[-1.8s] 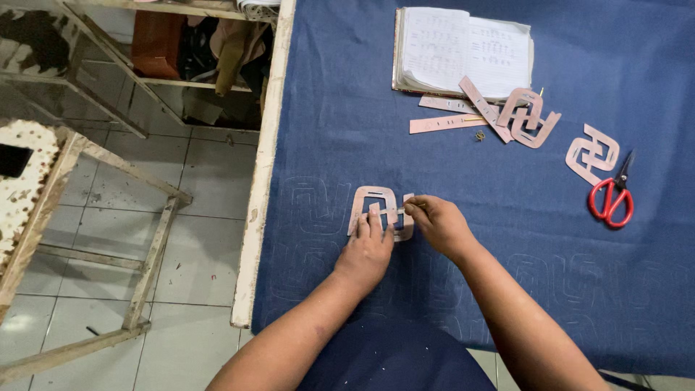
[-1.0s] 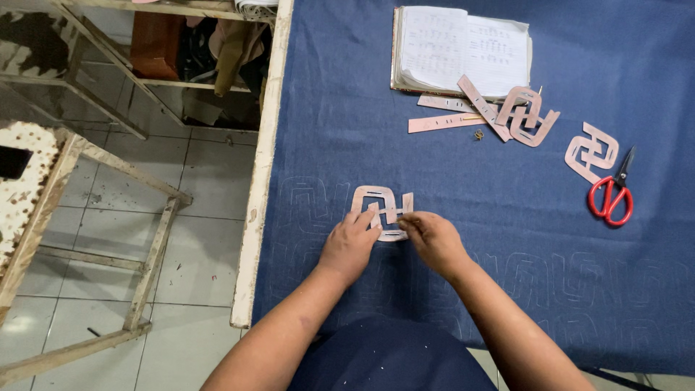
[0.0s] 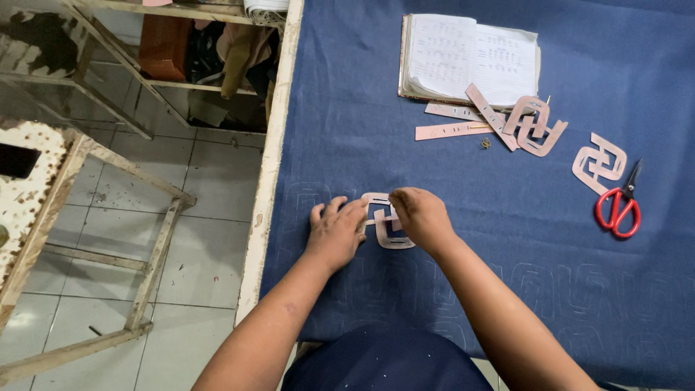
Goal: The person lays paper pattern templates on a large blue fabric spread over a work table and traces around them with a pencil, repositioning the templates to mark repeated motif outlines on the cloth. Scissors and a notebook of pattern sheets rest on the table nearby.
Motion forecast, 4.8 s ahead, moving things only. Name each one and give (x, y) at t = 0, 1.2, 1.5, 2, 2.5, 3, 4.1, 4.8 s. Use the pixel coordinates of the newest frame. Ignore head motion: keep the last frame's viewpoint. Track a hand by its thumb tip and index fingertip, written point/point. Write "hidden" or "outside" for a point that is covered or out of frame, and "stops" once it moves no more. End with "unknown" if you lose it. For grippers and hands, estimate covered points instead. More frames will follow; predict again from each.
small yellow marking pencil: hidden (373, 242) (366, 240) (390, 215) (382, 208) hidden hidden hidden
left hand: (363, 237)/(367, 212) (358, 230)/(363, 229) (357, 231)/(360, 231) (358, 232)/(361, 230) (359, 233)/(361, 230) (368, 235)/(374, 222) (380, 234)/(395, 218) (383, 235)/(394, 219)
right hand: (393, 199)/(393, 195) (375, 245)/(373, 241) (367, 245)/(364, 241) (386, 220)/(386, 215) (384, 212)/(382, 208) (391, 209)/(393, 204) (413, 214)/(415, 211) (415, 197)/(416, 195)

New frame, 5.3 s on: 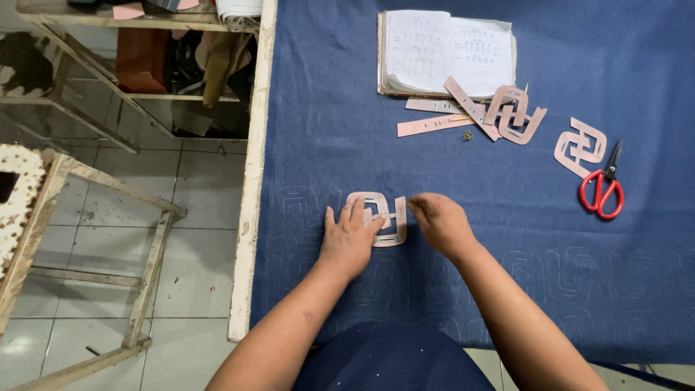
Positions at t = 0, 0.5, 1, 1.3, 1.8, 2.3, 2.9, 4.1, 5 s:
small yellow marking pencil: hidden (401, 243) (400, 243) (401, 242) (402, 239) (403, 237) hidden (377, 210) hidden
left hand: (373, 236)/(383, 216) (373, 239)/(368, 225) (357, 229)/(370, 221) (357, 227)/(369, 223) (355, 231)/(362, 211) (368, 239)/(366, 222) (370, 239)/(368, 218) (369, 241)/(356, 204) (410, 261)/(391, 231)
right hand: (411, 205)/(412, 201) (402, 246)/(402, 241) (400, 248)/(399, 242) (389, 248)/(388, 243) (373, 229)/(371, 225) (405, 239)/(405, 233) (395, 221)/(395, 217) (373, 227)/(378, 205) (474, 299)/(466, 270)

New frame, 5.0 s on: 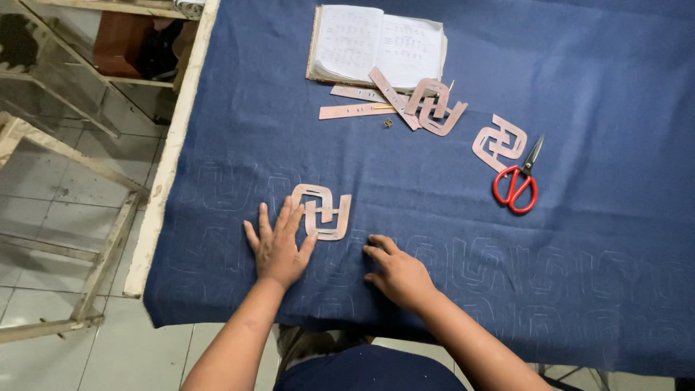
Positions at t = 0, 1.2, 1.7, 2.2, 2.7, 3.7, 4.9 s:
pink interlocking motif paper template: (319, 211) (374, 193) (357, 206) stops
small yellow marking pencil: hidden (411, 194) (396, 213) (396, 218) (398, 200) (396, 202) (397, 188)
left hand: (315, 236)/(300, 206) (277, 240)/(268, 215) (326, 227)/(324, 210) (323, 223)/(323, 209) (324, 223)/(323, 209) (323, 224)/(323, 209) (328, 220)/(335, 204)
right hand: (369, 277)/(366, 248) (389, 194)/(394, 190) (378, 216)/(384, 214) (382, 216)/(383, 209) (384, 206)/(393, 181) stops

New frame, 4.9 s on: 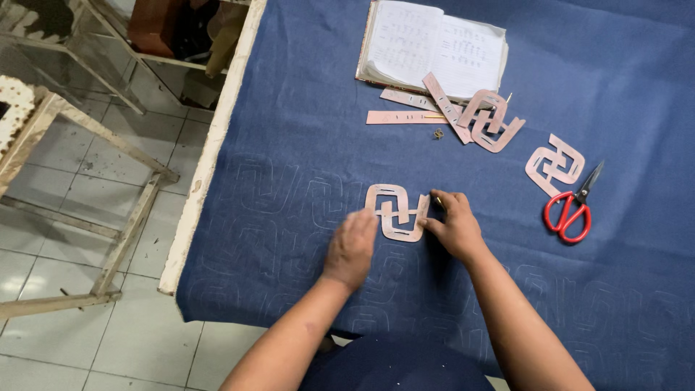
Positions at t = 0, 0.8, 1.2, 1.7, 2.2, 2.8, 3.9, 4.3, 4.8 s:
left hand: (367, 230)/(375, 214) (362, 231)/(361, 219) (359, 233)/(366, 217) (388, 238)/(391, 215) (401, 246)/(395, 221) (394, 237)/(386, 208) (390, 240)/(395, 215) stops
right hand: (421, 220)/(434, 190) (420, 220)/(432, 192) (420, 221)/(432, 193) (420, 219)/(432, 194) (366, 215)/(366, 214) (369, 194)/(371, 195) (376, 180)/(377, 180) (405, 184)/(404, 185) (419, 212)/(419, 209)

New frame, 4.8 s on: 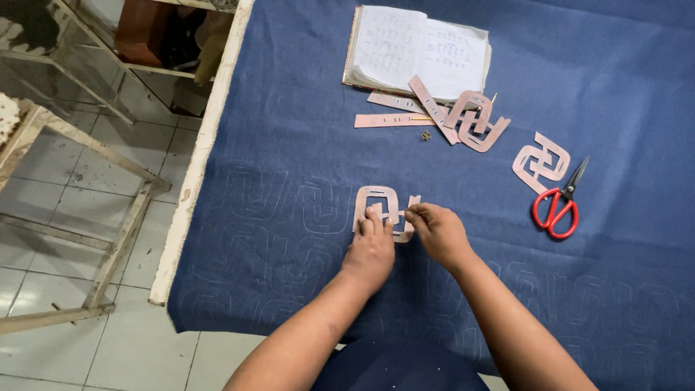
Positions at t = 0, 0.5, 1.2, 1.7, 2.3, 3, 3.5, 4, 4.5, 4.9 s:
small yellow marking pencil: hidden (408, 225) (393, 213) (383, 212) (371, 211) (371, 237) hidden hidden hidden hidden
left hand: (382, 241)/(386, 215) (379, 238)/(375, 217) (377, 230)/(378, 227) (358, 222)/(367, 212) (357, 225)/(360, 220) (352, 228)/(358, 225) (344, 233)/(350, 225) (351, 239)/(352, 224) (368, 231)/(363, 210) (374, 230)/(363, 204)
right hand: (409, 213)/(410, 210) (407, 225)/(406, 222) (395, 215)/(396, 212) (394, 201)/(395, 198) (373, 211)/(371, 208) (371, 241)/(371, 235) (366, 247)/(368, 245) (412, 236)/(412, 218) (403, 205)/(399, 203) (384, 203)/(380, 200)

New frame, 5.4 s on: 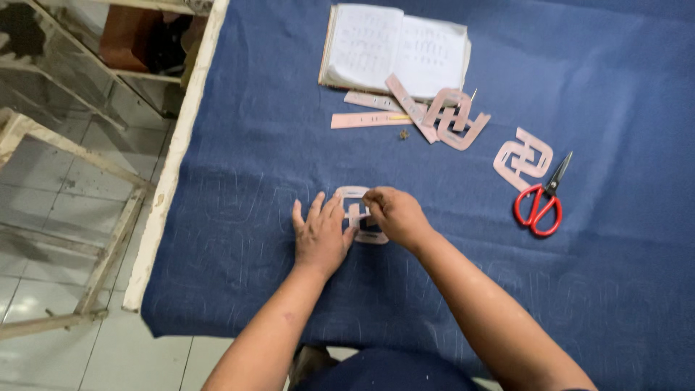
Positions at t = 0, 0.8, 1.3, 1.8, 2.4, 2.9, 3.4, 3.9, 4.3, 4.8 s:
small yellow marking pencil: (368, 201) (368, 219) hidden hidden hidden hidden (388, 241) (377, 238) hidden hidden
left hand: (353, 228)/(342, 205) (355, 236)/(354, 208) (357, 235)/(366, 212) (357, 234)/(365, 213) (356, 234)/(366, 213) (358, 236)/(366, 213) (355, 236)/(353, 218) (339, 228)/(351, 220) (340, 228)/(344, 208) (341, 226)/(344, 207)
right hand: (367, 201)/(366, 197) (370, 224)/(368, 217) (388, 211)/(389, 210) (390, 200)/(391, 197) (403, 190)/(404, 187) (396, 219)/(397, 215) (389, 244)/(388, 240) (377, 241)/(377, 237) (360, 236)/(361, 233) (362, 236)/(363, 235)

